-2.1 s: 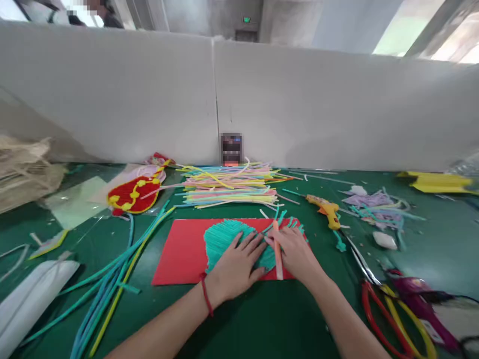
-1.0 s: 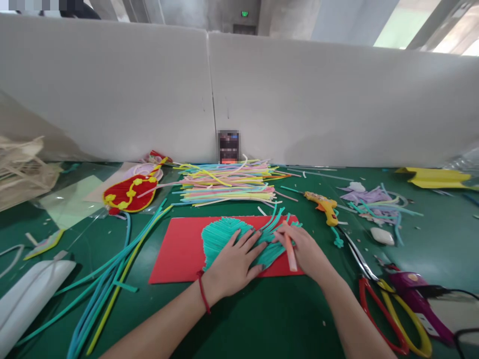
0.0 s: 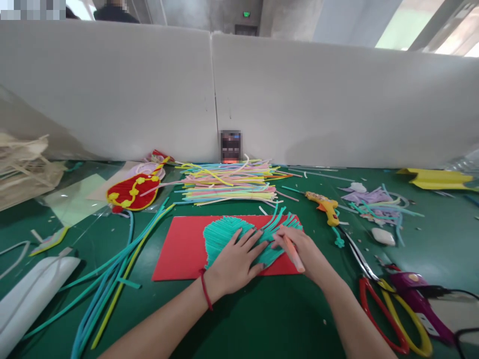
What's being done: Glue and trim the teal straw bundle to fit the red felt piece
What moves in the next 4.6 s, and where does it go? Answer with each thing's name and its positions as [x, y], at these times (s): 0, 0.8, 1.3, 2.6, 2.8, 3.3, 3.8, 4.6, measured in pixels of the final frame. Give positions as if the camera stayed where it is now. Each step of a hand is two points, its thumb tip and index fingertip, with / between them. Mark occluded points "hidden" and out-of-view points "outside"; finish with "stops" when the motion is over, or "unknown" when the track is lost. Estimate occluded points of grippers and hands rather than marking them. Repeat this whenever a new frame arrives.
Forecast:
orange marker pen: [293, 251] [302, 238] [304, 237] [307, 251] [313, 240] [311, 240] [315, 239] [328, 255]
right hand: [275, 237]/[276, 242] [294, 227]/[293, 232] [293, 227]/[292, 231] [289, 236]/[288, 240] [300, 229]/[300, 233] [296, 229]/[294, 234] [302, 230]/[299, 233] [303, 231]/[293, 232]

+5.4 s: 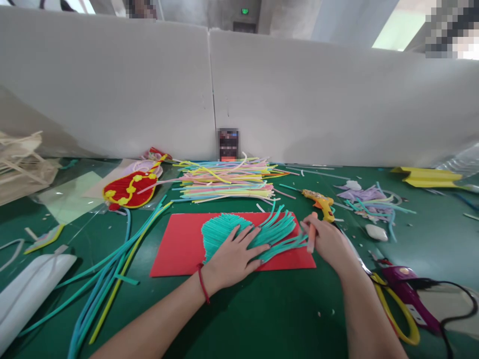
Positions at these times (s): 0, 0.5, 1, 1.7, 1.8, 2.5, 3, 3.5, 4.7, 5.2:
orange marker pen: [312, 233] [305, 229] [310, 229] [273, 236] [270, 235] [269, 237] [267, 238] [267, 240] [246, 273] [246, 271]
teal pipe-cleaner bundle: [244, 233] [244, 233] [244, 235] [243, 241] [242, 237] [244, 254] [242, 249] [241, 250] [242, 245] [245, 241]
left hand: [263, 264]/[271, 248] [263, 263]/[271, 247] [263, 263]/[274, 249] [268, 272]/[276, 253] [256, 256]/[267, 251] [213, 215]/[211, 204] [216, 221]/[214, 206] [218, 228]/[217, 216] [148, 225]/[152, 216] [123, 197]/[129, 199]
right hand: [303, 225]/[302, 228] [288, 224]/[298, 224] [296, 221]/[306, 224] [264, 227]/[261, 216] [261, 228]/[258, 220] [262, 228]/[259, 219] [260, 229]/[258, 219] [261, 230]/[258, 221] [234, 271]/[227, 260] [235, 271]/[227, 258]

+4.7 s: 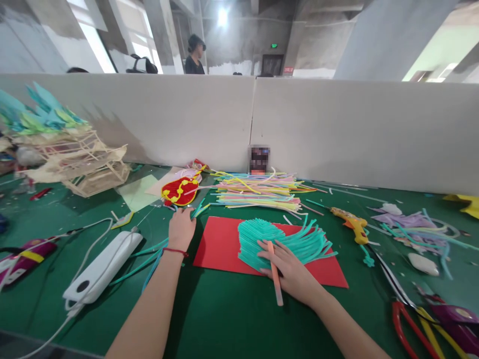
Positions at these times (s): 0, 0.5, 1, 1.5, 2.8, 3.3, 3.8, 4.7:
orange marker pen: [275, 272] [275, 271] [274, 269] hidden [308, 250] [304, 249] [298, 240] [296, 242]
teal pipe-cleaner bundle: [275, 242] [278, 240] [281, 241] [291, 253] stops
red fan with yellow flowers: [180, 190] [180, 187] [155, 152] [233, 178] [262, 246] [262, 246] [260, 244] [261, 234]
left hand: [193, 218]/[195, 211] [177, 194]/[180, 196] [158, 171]/[157, 167] [216, 190]/[219, 187] [247, 223]/[253, 223] [245, 223]/[243, 227] [243, 220]/[242, 225] [276, 250]/[272, 252]

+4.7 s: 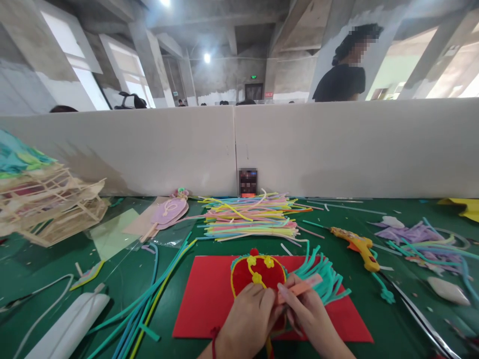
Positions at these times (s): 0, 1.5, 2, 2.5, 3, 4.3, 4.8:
orange marker pen: [301, 288] [302, 298] [307, 299] [449, 298] [285, 283] [286, 291] [300, 277]
red fan with yellow flowers: [258, 279] [257, 282] [259, 282] [262, 302] [258, 290] [259, 283] [261, 291]
left hand: [279, 304]/[275, 305] [278, 303]/[271, 298] [284, 311]/[270, 304] [217, 272]/[213, 284] [265, 301]/[263, 306] [264, 302]/[264, 288] [220, 269]/[226, 265]
right hand: [278, 284]/[283, 300] [279, 285]/[285, 299] [280, 285]/[291, 305] [368, 263]/[378, 284] [280, 286]/[275, 274] [269, 296]/[268, 288] [291, 271]/[299, 275]

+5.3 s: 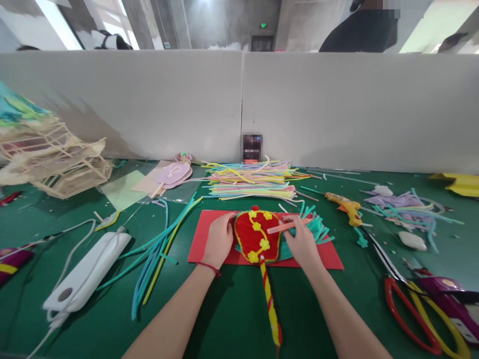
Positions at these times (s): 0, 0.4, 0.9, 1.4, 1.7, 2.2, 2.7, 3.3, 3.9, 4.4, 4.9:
orange marker pen: [287, 225] [290, 225] [287, 228] [288, 225] [300, 213] [289, 229] stops
left hand: [228, 223]/[236, 215] [229, 225]/[238, 214] [230, 227]/[239, 215] [228, 227]/[238, 216] [231, 212]/[236, 211] [239, 223]/[242, 218] [235, 216]/[240, 216] [236, 219]/[241, 215] stops
right hand: [283, 225]/[283, 222] [288, 226]/[286, 222] [292, 229]/[286, 223] [297, 226]/[290, 223] [298, 217]/[295, 213] [286, 231]/[283, 226] [284, 224]/[284, 222] [281, 226]/[283, 224] [285, 224]/[286, 224] [285, 224]/[287, 224] [281, 224]/[283, 226]

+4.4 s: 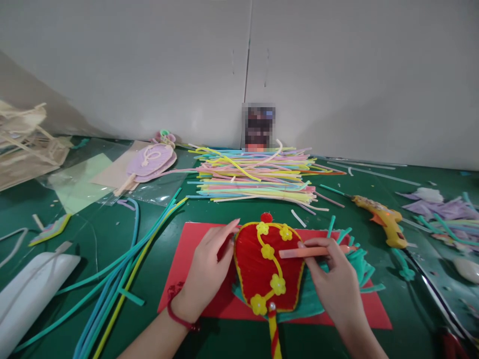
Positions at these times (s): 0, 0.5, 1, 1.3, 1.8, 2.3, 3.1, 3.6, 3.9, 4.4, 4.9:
orange marker pen: [311, 251] [305, 249] [303, 249] [304, 247] [306, 250] [304, 252] [298, 253] [294, 252] stops
left hand: [231, 239]/[240, 222] [231, 239]/[240, 226] [240, 242]/[245, 229] [240, 241]/[245, 228] [241, 240]/[248, 228] [229, 234]/[239, 227] [238, 241]/[247, 232] [235, 242]/[247, 233] [235, 242]/[246, 233] [237, 240]/[240, 231] [236, 239]/[241, 230]
right hand: [303, 248]/[304, 245] [297, 246]/[298, 246] [300, 248]/[294, 235] [298, 247]/[291, 238] [301, 251]/[291, 238] [294, 250]/[292, 245] [294, 253]/[285, 239] stops

